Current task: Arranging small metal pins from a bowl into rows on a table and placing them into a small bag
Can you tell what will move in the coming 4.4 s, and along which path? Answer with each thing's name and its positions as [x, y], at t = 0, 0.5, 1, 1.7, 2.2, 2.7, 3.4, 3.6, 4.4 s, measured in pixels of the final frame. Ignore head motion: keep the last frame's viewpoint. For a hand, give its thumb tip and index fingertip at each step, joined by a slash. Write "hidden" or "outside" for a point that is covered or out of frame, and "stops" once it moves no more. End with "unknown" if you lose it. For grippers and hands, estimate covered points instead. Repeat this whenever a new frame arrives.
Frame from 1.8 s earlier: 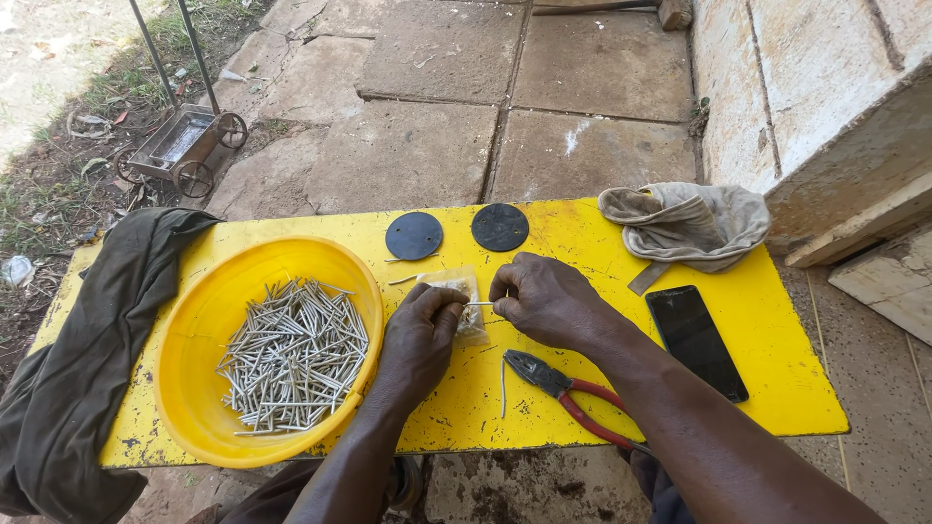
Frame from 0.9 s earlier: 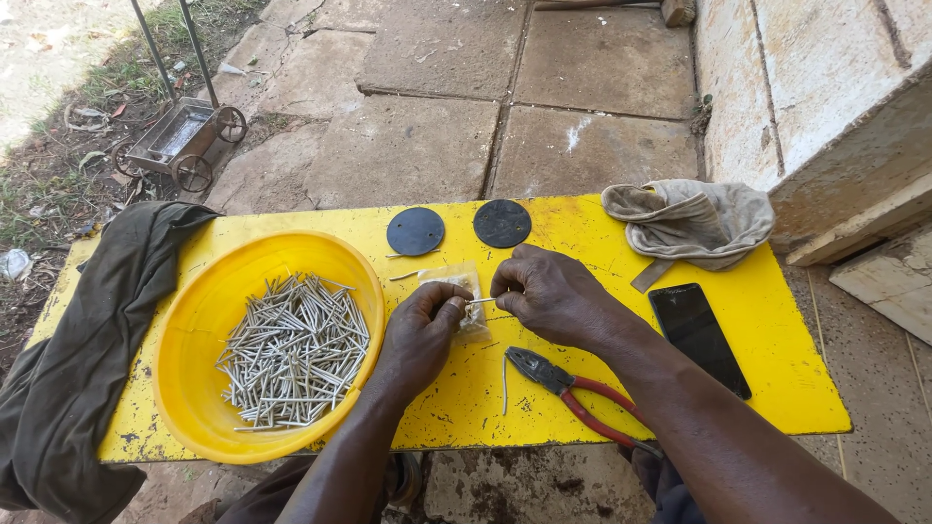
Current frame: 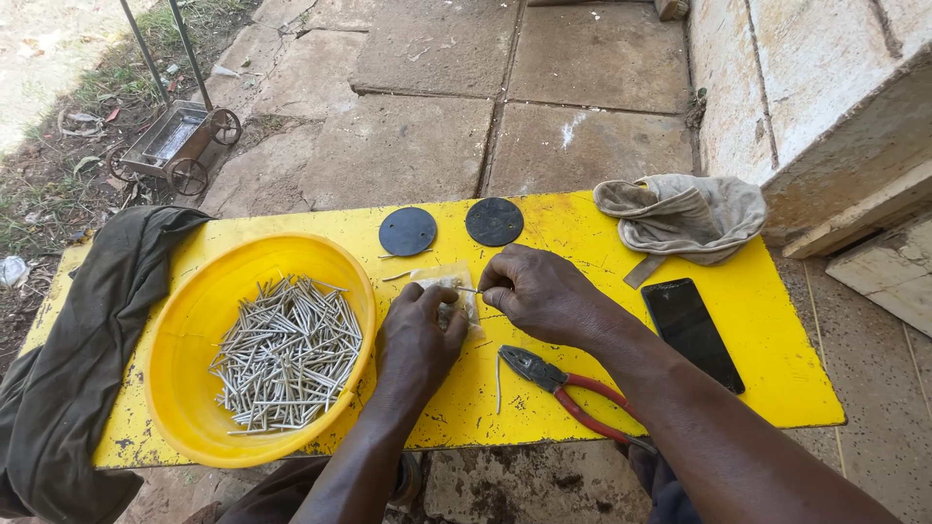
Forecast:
left hand: [456, 311]/[455, 299] [446, 309]/[455, 301] [464, 316]/[462, 311] [464, 315]/[463, 308] [464, 315]/[464, 306] [469, 311]/[466, 307] [458, 304]/[460, 297] [458, 294]/[461, 287] [460, 288]/[462, 283]

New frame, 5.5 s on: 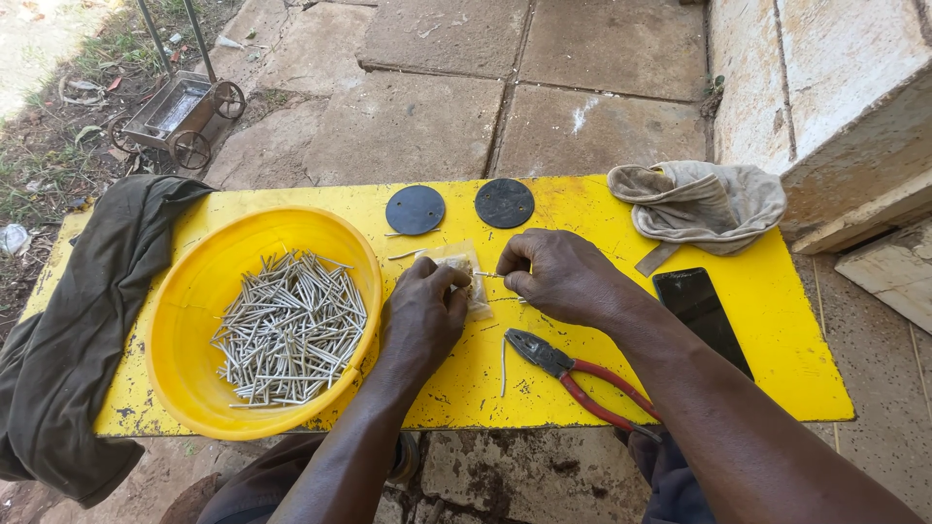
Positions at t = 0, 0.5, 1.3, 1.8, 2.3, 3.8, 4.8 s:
left hand: [462, 291]/[465, 283] [473, 284]/[474, 286] [468, 268]/[467, 264] [468, 268]/[466, 264] [469, 268]/[467, 265] [467, 273]/[463, 258] [465, 296]/[466, 285]

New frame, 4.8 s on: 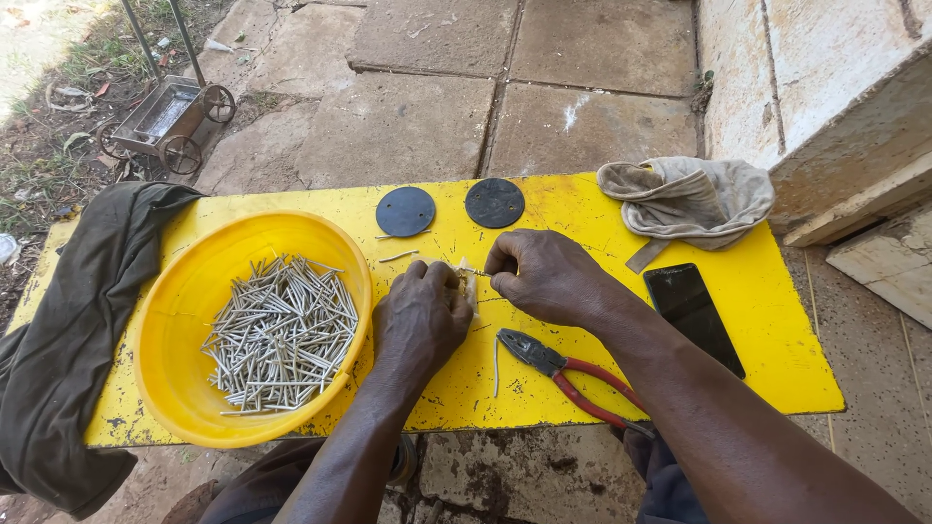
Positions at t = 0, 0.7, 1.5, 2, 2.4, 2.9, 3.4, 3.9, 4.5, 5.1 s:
left hand: [457, 296]/[458, 286] [467, 289]/[464, 286] [463, 289]/[464, 289] [455, 267]/[459, 264] [458, 268]/[466, 262] [456, 271]/[465, 265] [451, 276]/[471, 263] [457, 275]/[462, 268] [459, 287]/[466, 283] [467, 290]/[470, 285]

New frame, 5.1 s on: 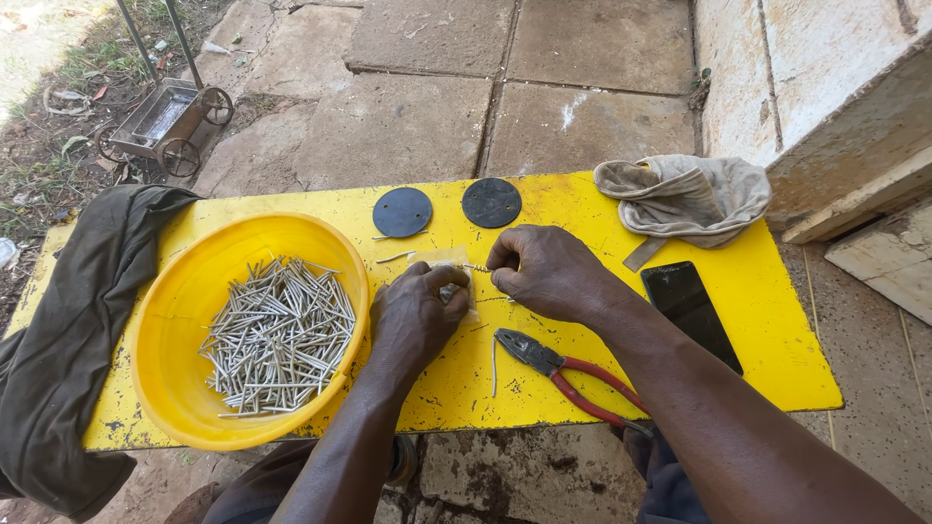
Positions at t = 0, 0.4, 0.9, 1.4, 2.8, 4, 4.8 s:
left hand: [465, 289]/[468, 285] [458, 282]/[461, 280] [454, 266]/[464, 263] [459, 268]/[469, 266] [456, 294]/[460, 291] [453, 279]/[458, 273] [467, 273]/[458, 265]

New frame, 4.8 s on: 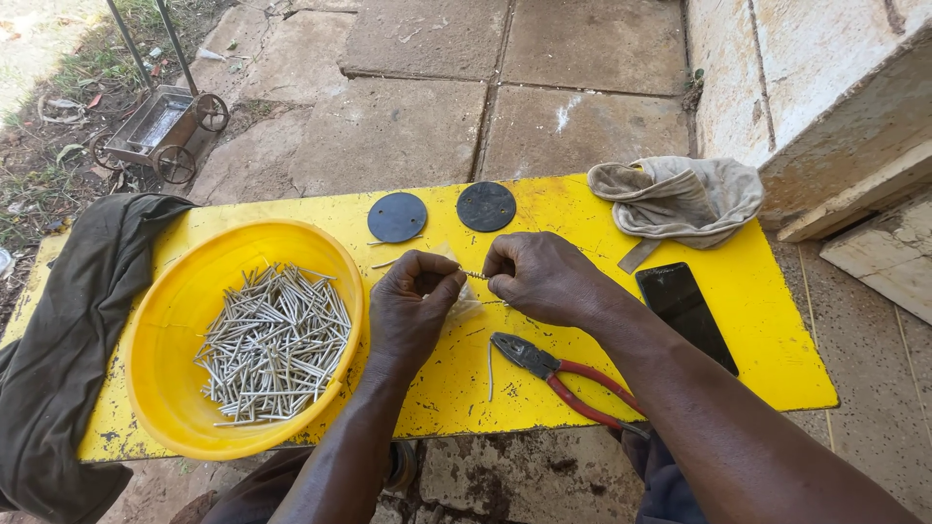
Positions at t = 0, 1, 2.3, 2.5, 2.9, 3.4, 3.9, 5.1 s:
thin metal pin with small beads: [475, 275] [470, 269] [467, 273] [467, 272] [468, 271] [463, 273] [463, 264] [464, 255]
left hand: [462, 275]/[453, 267] [458, 286]/[454, 268] [438, 270]/[446, 264] [441, 268]/[451, 263] [445, 263]/[457, 259] [443, 264]/[460, 258] [438, 259]/[450, 249] [455, 279]/[459, 270]
right hand: [495, 278]/[487, 282] [493, 272]/[486, 274] [493, 275]/[485, 278] [491, 274]/[484, 278] [491, 274]/[485, 279] [483, 271]/[478, 274] [486, 270]/[481, 271] [492, 261]/[483, 257]

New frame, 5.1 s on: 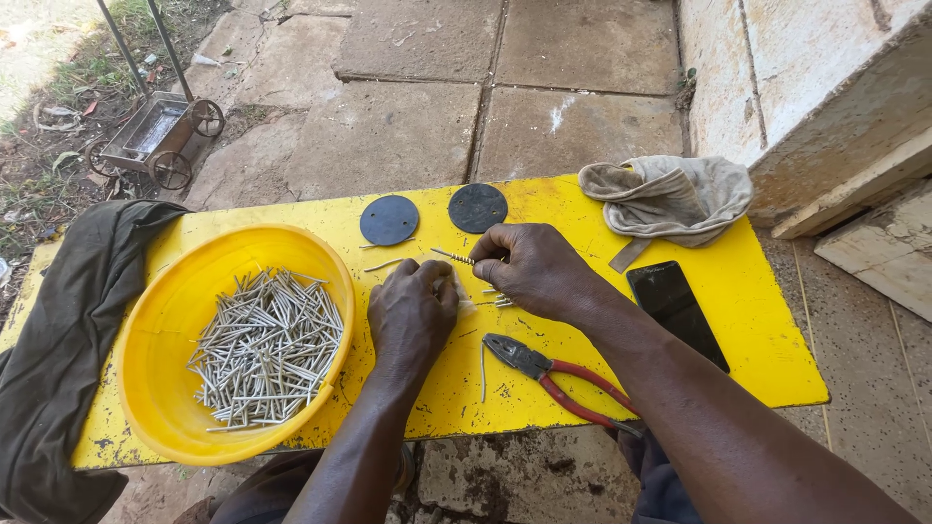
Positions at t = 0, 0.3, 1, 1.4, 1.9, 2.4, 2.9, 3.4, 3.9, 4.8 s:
left hand: [447, 282]/[451, 273] [443, 277]/[444, 272] [433, 261]/[436, 249] [451, 269]/[448, 252] [446, 279]/[447, 270] [452, 289]/[446, 282] [448, 289]/[450, 285] [437, 291]/[446, 280] [452, 292]/[449, 284] [428, 265]/[433, 262]

